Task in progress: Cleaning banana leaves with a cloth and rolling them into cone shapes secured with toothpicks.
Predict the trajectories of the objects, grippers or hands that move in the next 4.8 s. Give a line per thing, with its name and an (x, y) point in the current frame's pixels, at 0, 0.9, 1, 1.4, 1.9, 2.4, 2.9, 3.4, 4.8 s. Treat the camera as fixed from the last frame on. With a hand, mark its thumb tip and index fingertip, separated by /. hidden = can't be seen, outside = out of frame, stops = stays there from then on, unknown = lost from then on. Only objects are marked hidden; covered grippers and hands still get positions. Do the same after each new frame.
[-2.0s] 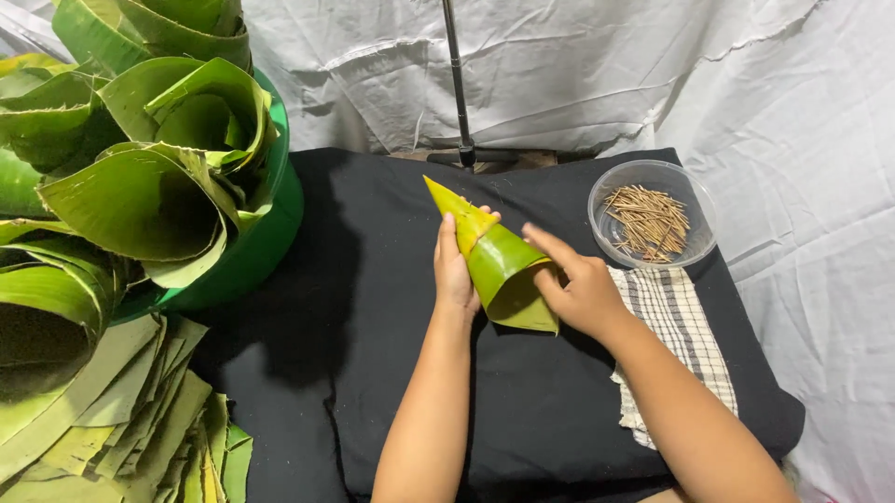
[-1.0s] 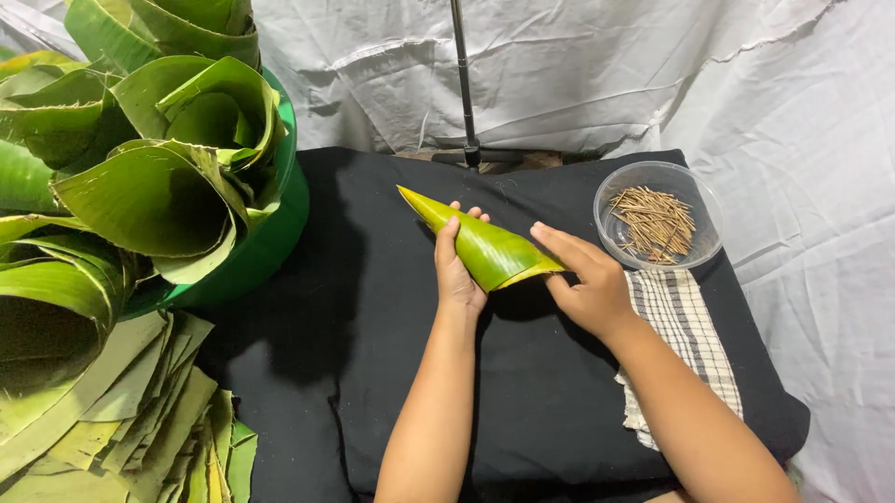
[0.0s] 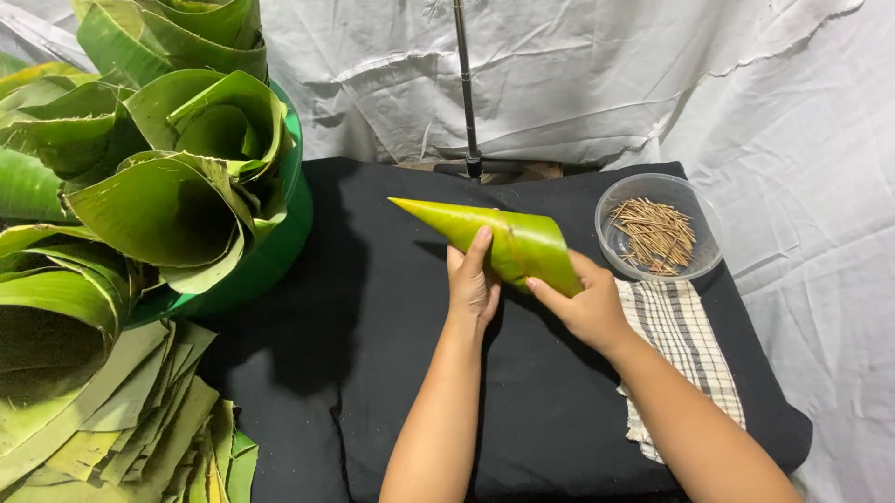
rolled banana leaf cone: (501, 242) (498, 232) (497, 231) (493, 222) (510, 238) (523, 226) (491, 226) (334, 305) (180, 234)
left hand: (490, 229)/(473, 213) (469, 233)/(471, 210) (462, 225)/(469, 206) (473, 224)/(465, 199) (473, 227)/(461, 216) (518, 239)/(473, 202) (463, 302)/(425, 236) (284, 396)/(232, 338) (159, 382)/(146, 363)
right hand: (527, 286)/(538, 263) (546, 264)/(544, 241) (558, 263)/(544, 236) (566, 263)/(544, 231) (561, 252)/(557, 223) (589, 239)/(576, 218) (585, 235)/(556, 197) (427, 279)/(407, 243) (271, 275)/(257, 213)

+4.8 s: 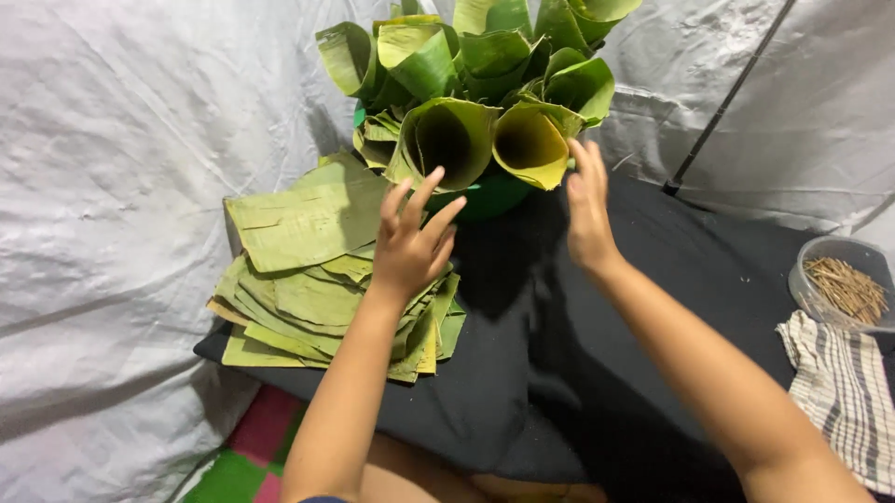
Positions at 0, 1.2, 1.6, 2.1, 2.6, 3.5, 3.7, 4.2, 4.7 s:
yellow-green banana leaf sheet: hidden hidden hidden (428, 309) (426, 313) (552, 295) (629, 307) (680, 318) (680, 318)
checkered cloth: (845, 395) (845, 395) (845, 395) (845, 395) (845, 395) (845, 395) (845, 395) (845, 395) outside
left hand: (452, 224)/(463, 204) (398, 286)/(386, 293) (404, 310)/(407, 303) (400, 315)/(385, 281) (415, 311)/(384, 276) (449, 314)/(448, 301) (504, 324)/(501, 303) (555, 331)/(548, 304) (557, 344)/(558, 295)
right hand: (574, 178)/(571, 139) (434, 292)/(459, 247) (439, 299)/(454, 251) (429, 298)/(430, 285) (432, 307)/(427, 298) (664, 302)/(656, 292) (752, 334)/(746, 322) (802, 388)/(830, 365) outside

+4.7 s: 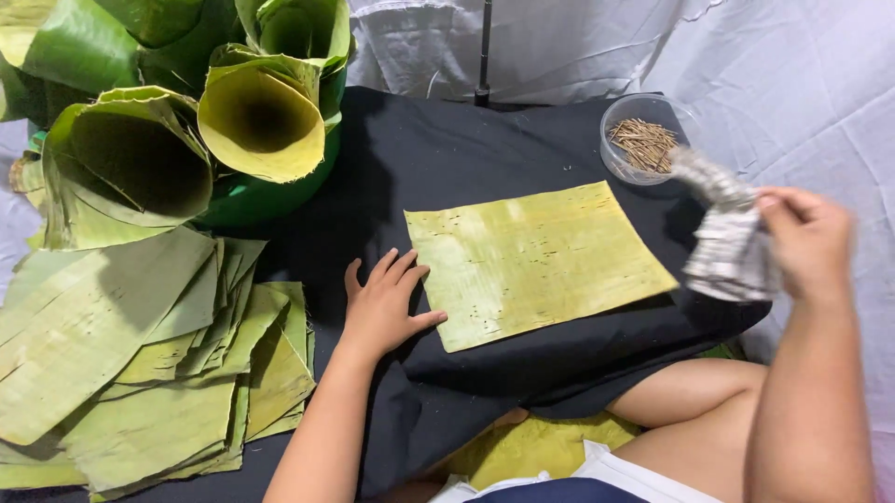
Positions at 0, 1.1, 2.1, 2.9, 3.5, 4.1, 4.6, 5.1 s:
checkered cloth: (727, 235) (532, 237) (614, 260) (719, 242) (719, 242) (614, 238) (497, 259) (558, 241)
left hand: (443, 319)/(423, 268) (441, 320)/(420, 271) (443, 321)/(422, 269) (446, 337)/(450, 287) (435, 298)/(428, 274) (445, 320)/(432, 279) stops
right hand: (768, 207)/(762, 196) (505, 247)/(515, 206) (599, 257)/(591, 222) (668, 211)/(647, 215) (642, 207)/(648, 178) (613, 220)/(627, 207) (461, 270)/(461, 232) (534, 228)/(534, 205)

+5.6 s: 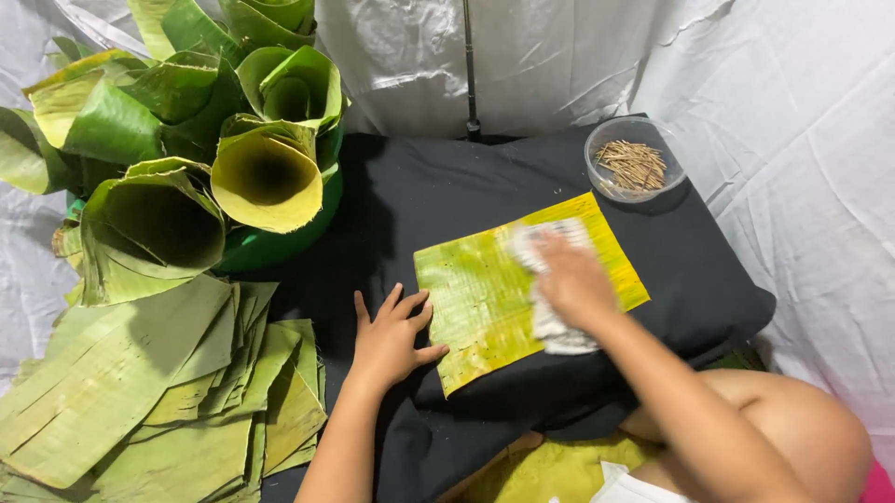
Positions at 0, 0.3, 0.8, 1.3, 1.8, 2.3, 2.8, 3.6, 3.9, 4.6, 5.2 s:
yellow-green banana leaf sheet: (526, 289) (526, 289) (528, 292) (572, 259) (532, 313) (512, 331) (535, 334) (545, 332) (563, 335) (561, 357) (562, 258)
checkered cloth: (562, 284) (671, 265) stops
left hand: (445, 346)/(429, 310) (440, 320)/(426, 316) (434, 271)/(405, 226) (434, 289)/(455, 290) (437, 318)/(427, 287) (441, 309)/(417, 296) (447, 297)/(438, 284) (524, 369)/(500, 283) (520, 387)/(525, 321) (515, 317)/(543, 331) (491, 308)/(511, 322)
right hand: (543, 277)/(537, 241) (661, 252)/(639, 224) (575, 250)/(607, 226) (675, 167)/(628, 149) (602, 261)/(605, 235) (612, 286)/(597, 264) (561, 290)/(587, 266) (546, 325)/(536, 324) (572, 326)/(566, 348) (554, 374)/(550, 302) (604, 250)/(601, 225)

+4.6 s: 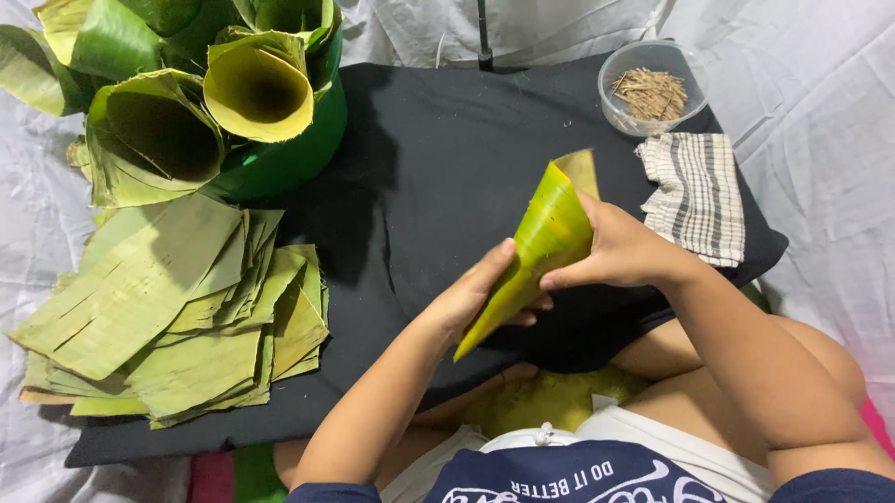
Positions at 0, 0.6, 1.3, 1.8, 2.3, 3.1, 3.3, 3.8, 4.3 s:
yellow-green banana leaf sheet: (538, 249) (529, 189) (536, 80) (537, 79) (540, 77) stops
left hand: (508, 237)/(538, 259) (486, 234)/(507, 250) (521, 123)/(559, 132) (517, 121)/(557, 123) (523, 121)/(562, 124) (525, 119)/(559, 120) stops
right hand: (544, 295)/(545, 227) (603, 174)/(603, 148) (620, 111)/(619, 109) (632, 92)/(616, 90) (620, 95)/(611, 97) (620, 93)/(617, 94) (622, 83)/(618, 84) (626, 90)/(622, 88) (637, 87)/(629, 83)

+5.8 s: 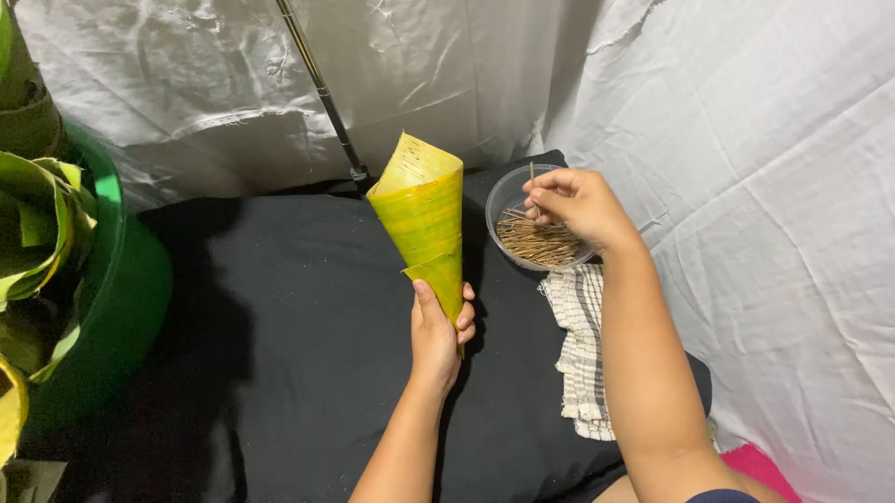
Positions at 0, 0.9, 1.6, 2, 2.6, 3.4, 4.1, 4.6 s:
wooden toothpick: (531, 177) (535, 202) hidden hidden (436, 279) (460, 268) (456, 268) (445, 271)
left hand: (407, 278)/(451, 265) (409, 277)/(452, 263) (405, 274)/(449, 263) (398, 273)/(442, 259) (412, 275)/(449, 264) (443, 283)/(457, 258) (448, 285)/(464, 262) (452, 285)/(453, 255)
right hand: (537, 194)/(529, 187) (539, 199)/(538, 182) (509, 194)/(507, 179) (448, 250)/(445, 261) (437, 275)/(440, 280) (468, 242)/(476, 266) (461, 239)/(466, 264) (452, 254)/(451, 263)

